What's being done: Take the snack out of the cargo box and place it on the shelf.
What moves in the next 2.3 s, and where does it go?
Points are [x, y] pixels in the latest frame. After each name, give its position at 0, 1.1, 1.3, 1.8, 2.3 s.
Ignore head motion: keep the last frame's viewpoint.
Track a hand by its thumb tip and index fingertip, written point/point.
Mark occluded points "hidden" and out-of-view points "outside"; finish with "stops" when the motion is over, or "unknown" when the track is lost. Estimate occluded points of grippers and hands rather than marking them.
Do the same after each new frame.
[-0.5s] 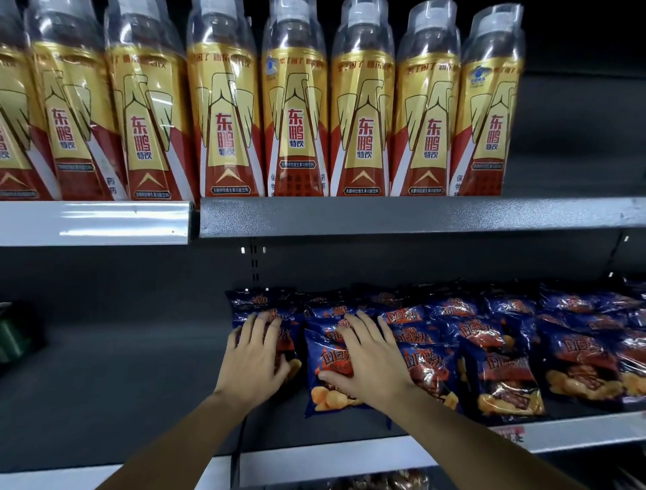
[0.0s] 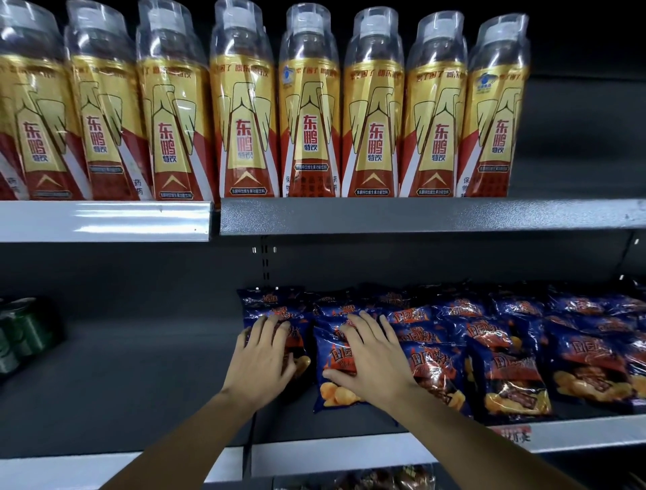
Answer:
blue chip bag: [345, 368] [348, 372] [352, 372] [355, 367] [362, 375]
left hand: [288, 356]/[282, 330] [317, 356]/[310, 317] [343, 366]/[332, 325] [356, 381]/[356, 338] [355, 381]/[358, 346]
right hand: [325, 370]/[344, 331] [337, 362]/[352, 318] [369, 364]/[385, 318] [421, 378]/[421, 336] [417, 385]/[417, 346]

